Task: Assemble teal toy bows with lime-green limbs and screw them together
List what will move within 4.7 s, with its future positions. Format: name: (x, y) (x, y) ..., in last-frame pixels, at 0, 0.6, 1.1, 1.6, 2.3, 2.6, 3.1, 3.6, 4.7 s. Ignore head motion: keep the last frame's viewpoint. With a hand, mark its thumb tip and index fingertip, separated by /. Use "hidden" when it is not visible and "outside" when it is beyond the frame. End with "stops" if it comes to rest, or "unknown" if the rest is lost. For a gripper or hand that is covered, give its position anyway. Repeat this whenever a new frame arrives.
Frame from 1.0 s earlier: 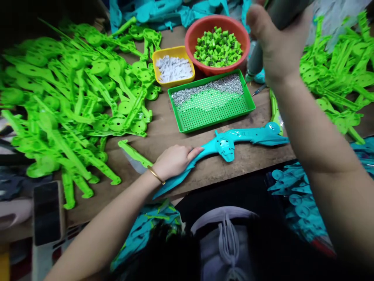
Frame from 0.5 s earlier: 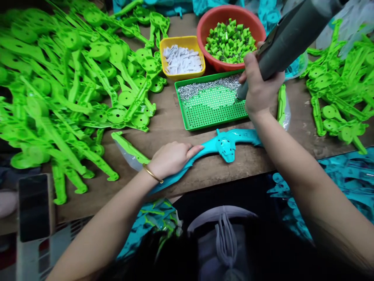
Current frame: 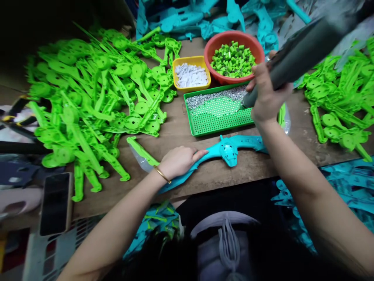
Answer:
gray electric screwdriver: (295, 55) (313, 106) (310, 108) (236, 49) (231, 62) (231, 64) (232, 69) (242, 54) (165, 73)
teal toy bow with lime-green limbs: (228, 148) (227, 149) (228, 148) (241, 146) (242, 147) (241, 149) (241, 149) (243, 149) (244, 143)
left hand: (207, 150)/(194, 160) (206, 150)/(196, 158) (207, 150)/(195, 159) (217, 144)/(208, 146) (159, 139)/(153, 136) (156, 142)/(154, 139) (158, 143)/(156, 139) (159, 142)/(157, 139) (172, 133)/(170, 133)
right hand: (261, 63)/(259, 65) (271, 114)/(279, 100) (265, 117)/(269, 102) (205, 64)/(210, 67) (204, 74)/(211, 74) (204, 72)/(212, 73) (206, 76)/(212, 76) (208, 62)/(217, 60) (136, 95)/(148, 89)

